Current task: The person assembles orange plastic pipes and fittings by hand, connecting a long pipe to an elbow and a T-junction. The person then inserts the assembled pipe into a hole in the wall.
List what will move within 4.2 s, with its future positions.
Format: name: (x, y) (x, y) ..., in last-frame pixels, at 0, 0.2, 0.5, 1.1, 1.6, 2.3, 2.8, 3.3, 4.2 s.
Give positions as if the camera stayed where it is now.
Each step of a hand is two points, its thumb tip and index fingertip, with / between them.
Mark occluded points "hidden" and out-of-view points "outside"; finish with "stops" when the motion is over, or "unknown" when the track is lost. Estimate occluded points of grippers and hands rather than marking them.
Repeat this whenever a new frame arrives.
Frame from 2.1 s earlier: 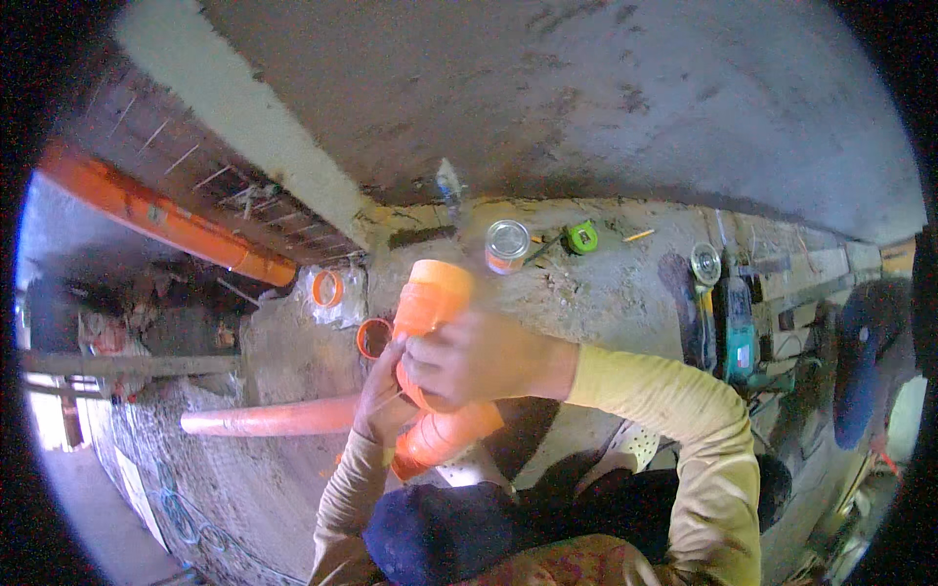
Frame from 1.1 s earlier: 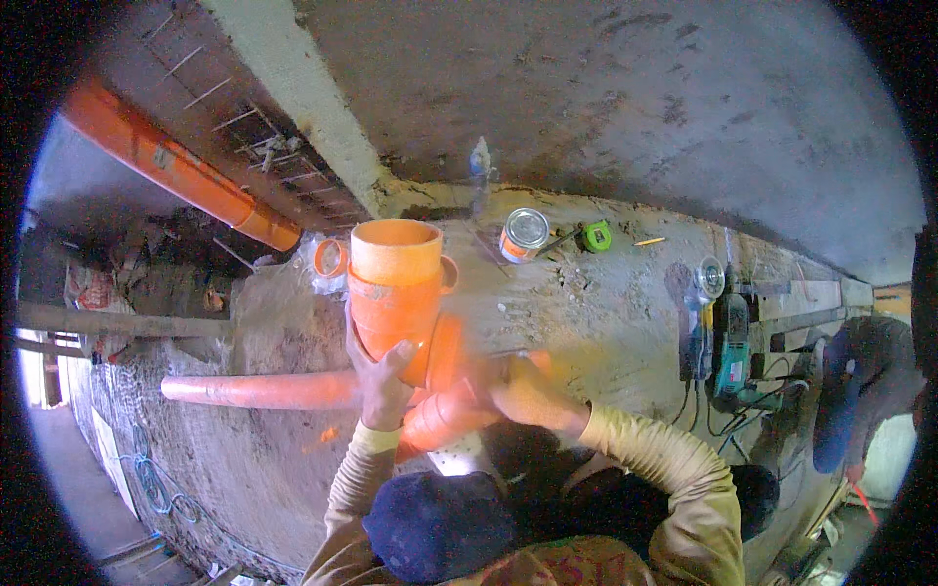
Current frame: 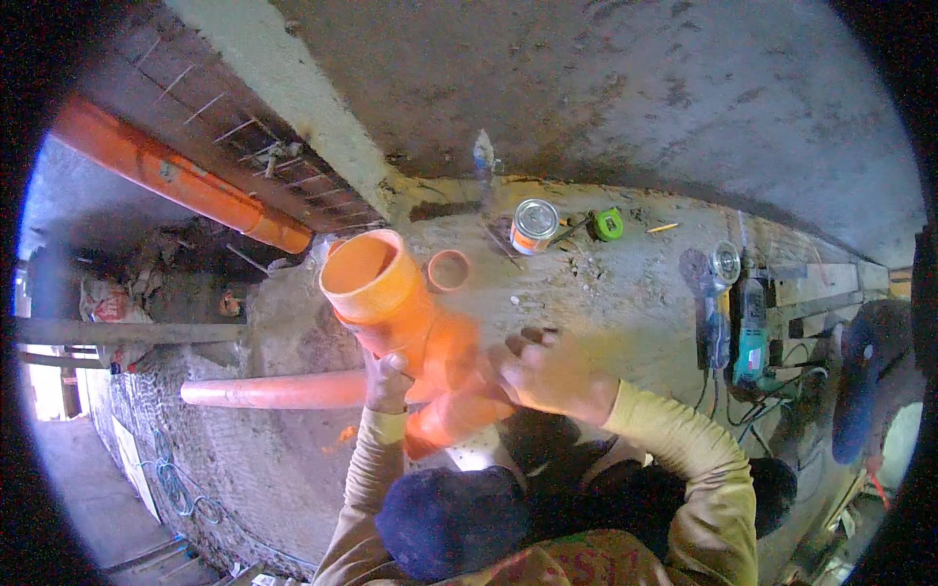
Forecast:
short orange elbow fitting: (402, 319) (408, 325) (412, 332) (372, 307) (414, 293) (407, 299) (397, 300) (397, 303) (407, 308)
thin orange hacksaw blade: hidden hidden (572, 483) (549, 318) (483, 292) (504, 275) (559, 328) (500, 368) (528, 342)
left hand: (392, 344)/(376, 298) (396, 343)/(385, 298) (386, 344)/(382, 301) (366, 337)/(373, 298) (400, 315)/(402, 285) (406, 306)/(402, 285) (411, 309)/(376, 281) (405, 305)/(383, 282) (416, 313)/(397, 292)
right hand: (489, 372)/(509, 359) (488, 368)/(507, 360) (468, 394)/(484, 419) (518, 321)/(529, 342) (471, 314)/(473, 294) (505, 293)/(520, 291) (516, 369)/(510, 332) (518, 366)/(515, 349) (506, 344)/(514, 337)

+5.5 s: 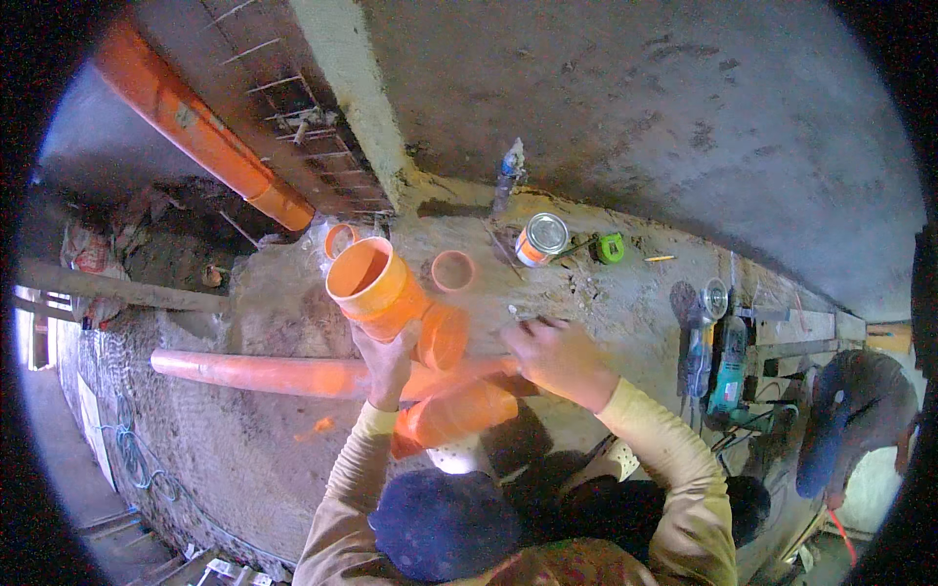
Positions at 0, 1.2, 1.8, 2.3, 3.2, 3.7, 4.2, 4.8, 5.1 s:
short orange elbow fitting: (393, 305) (357, 314) (398, 323) (326, 303) (426, 324) (540, 303) (531, 311) (524, 307) (522, 308)
longer bent orange pipe fitting: (454, 416) (454, 416) (454, 416) (454, 416) (454, 416) (454, 416) (458, 391) (466, 385) (470, 387)
thin orange hacksaw blade: (513, 362) (559, 342) (462, 303) stops
left hand: (412, 323)/(368, 290) (370, 324)/(336, 307) (413, 331)/(366, 303) (325, 309)/(314, 296) (395, 329)/(436, 309) (464, 378)/(450, 323) (467, 426)/(439, 363) (472, 425)/(441, 357) (475, 431)/(445, 360)
right hand: (511, 347)/(510, 333) (522, 332)/(523, 329) (465, 369)/(441, 342) (486, 348)/(478, 331) (482, 323)/(471, 310) (536, 316)/(540, 270) (518, 340)/(538, 278) (504, 339)/(524, 278) (505, 336)/(527, 282)

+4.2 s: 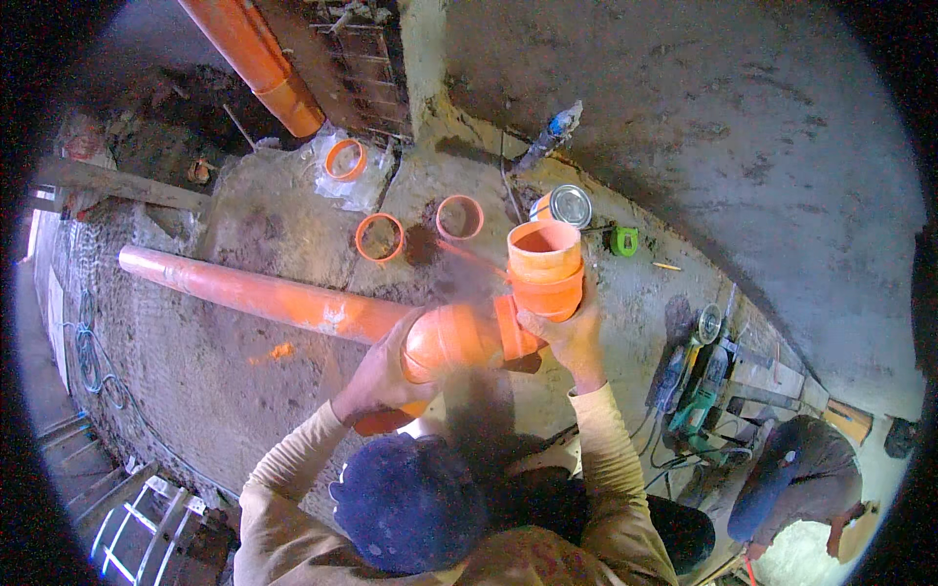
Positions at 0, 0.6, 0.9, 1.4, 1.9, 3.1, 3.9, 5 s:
short orange elbow fitting: (541, 286) (537, 280) (533, 279) (524, 283) (523, 281) (501, 267) (503, 381) (524, 371)
longer bent orange pipe fitting: (437, 349) (447, 345) (449, 347) (449, 353) (456, 352) (450, 345) (481, 226) (416, 284)
left hand: (438, 388)/(422, 314) (444, 389)/(427, 308) (445, 395)/(429, 312) (449, 401)/(443, 315) (454, 397)/(448, 318) (453, 385)/(443, 315) (410, 249)/(411, 225) (374, 213)/(369, 208)
right hand: (520, 313)/(556, 252) (510, 310)/(542, 248) (509, 306)/(543, 254) (502, 309)/(534, 263) (502, 309)/(524, 265) (495, 300)/(512, 257) (496, 367)/(491, 300) (565, 365)/(532, 294)

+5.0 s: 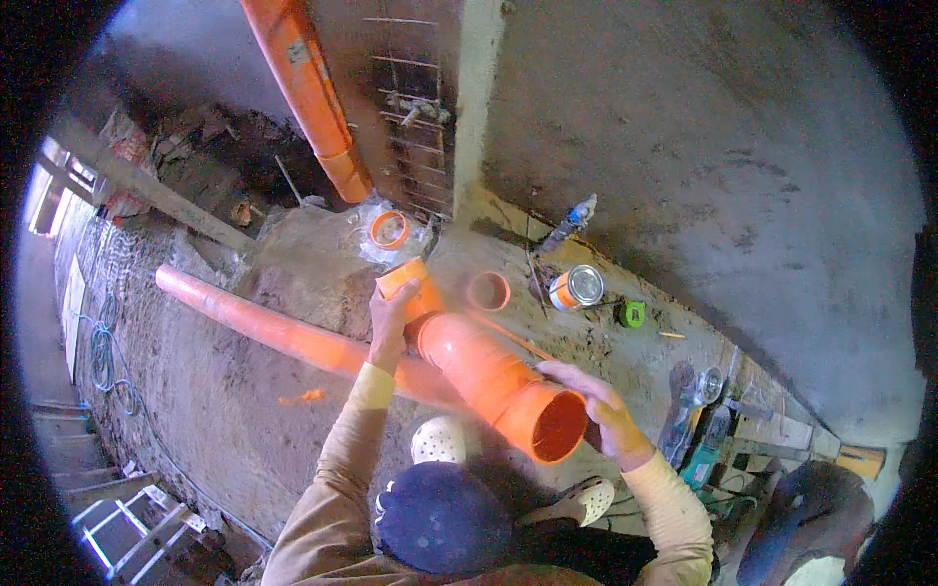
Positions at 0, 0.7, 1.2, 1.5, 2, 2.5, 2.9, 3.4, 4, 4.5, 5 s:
short orange elbow fitting: (542, 418) (642, 346) (713, 317) (705, 311) (695, 306) (684, 297) (785, 420) (721, 474) (704, 456) (702, 432) (683, 426)
longer bent orange pipe fitting: (454, 344) (496, 344) (528, 389) (533, 386) (517, 391) (521, 353) (604, 405) (595, 430) (585, 403) (567, 349) (534, 354)
left hand: (415, 281)/(410, 276) (430, 323)/(429, 285) (440, 410)/(460, 346) (442, 414)/(454, 347) (446, 429)/(446, 361) (440, 381)/(451, 329) (550, 374)/(581, 326) (577, 395)/(577, 348) (564, 392)/(564, 327) (537, 349)/(509, 257) (508, 324)/(487, 278)
right hand: (577, 409)/(551, 356) (636, 381)/(687, 294) (740, 365)/(716, 275) (660, 392)/(641, 287) (613, 364)/(622, 327) (605, 404)/(636, 356) (678, 408)/(679, 365) (638, 442)/(654, 409) (631, 416)/(638, 368) (615, 384)/(633, 337) (599, 384)/(607, 330)

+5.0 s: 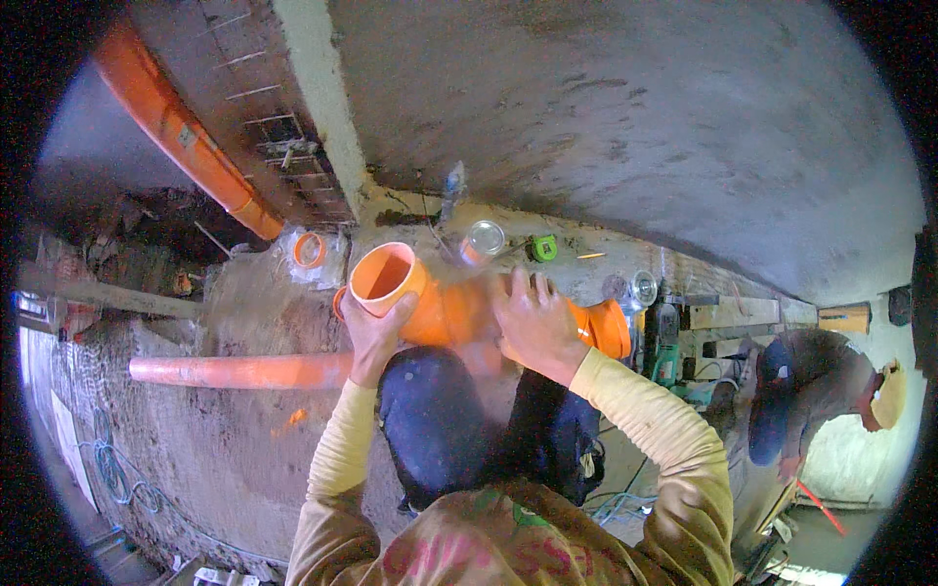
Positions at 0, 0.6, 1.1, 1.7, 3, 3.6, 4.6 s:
short orange elbow fitting: (602, 331) (595, 327) (530, 251) (413, 245) (343, 163) (333, 182) (204, 180)
longer bent orange pipe fitting: (443, 311) (434, 313) (373, 288) (327, 303) (303, 254) (247, 268) (207, 261)
long orange pipe: (300, 372) (300, 372) (300, 372) (300, 372) (300, 372) (277, 372) (160, 372)
left hand: (409, 293)/(385, 263) (396, 287)/(381, 262) (333, 306)/(316, 282) (337, 300)/(329, 281) (381, 433)/(376, 415) (281, 355)/(283, 364) (217, 367)/(197, 389)
right hand: (512, 318)/(499, 270) (496, 332)/(489, 280) (424, 276)/(408, 242) (340, 290)/(340, 268) (317, 213)/(358, 146) (301, 227)/(332, 172) (206, 229)/(212, 172)

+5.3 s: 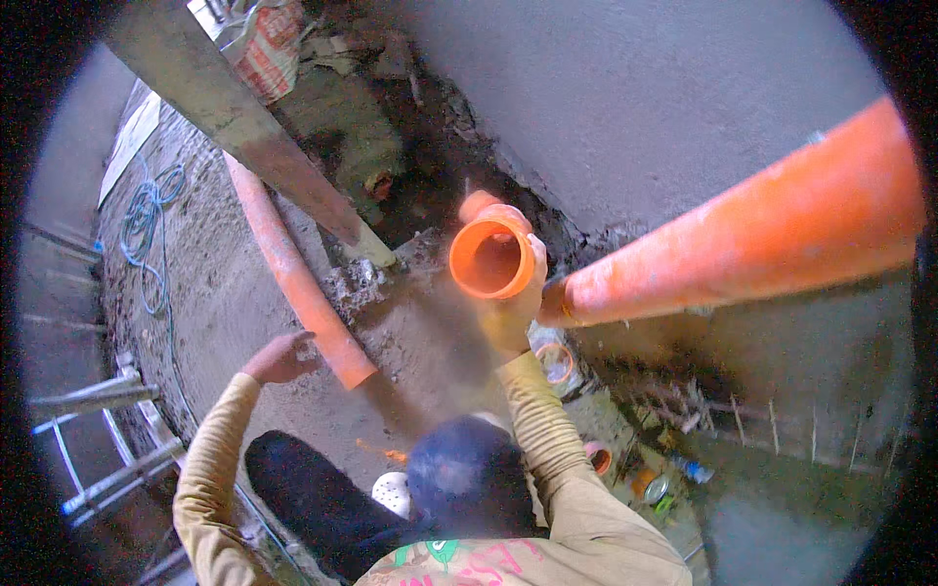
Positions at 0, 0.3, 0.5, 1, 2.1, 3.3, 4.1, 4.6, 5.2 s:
short orange elbow fitting: (492, 259) (533, 216) (530, 201) (525, 200) (535, 248) (530, 281) (499, 266) (507, 289) (511, 314)
longer bent orange pipe fitting: (491, 214) (496, 201) (479, 206) (473, 205) (499, 222) (499, 237) (478, 224) (488, 240) (495, 256)
long orange pipe with coupling: (747, 242) (747, 242) (747, 242) (747, 242) (747, 242) (747, 242) (692, 196) (691, 186) (693, 208)
left hand: (315, 368)/(308, 335) (332, 359)/(326, 328) (355, 362)/(359, 342) (455, 277)/(457, 277) (511, 231)/(525, 234) (516, 245)/(531, 261) (493, 239)/(506, 248) (504, 278)/(510, 261) (502, 285)/(503, 285)
right hand: (469, 267)/(518, 233) (497, 220)/(548, 206) (503, 205)/(549, 195) (501, 203)/(536, 202) (511, 248)/(547, 239) (526, 340)/(556, 344) (516, 290)/(542, 285) (539, 274)/(563, 273) (538, 275)/(579, 280)

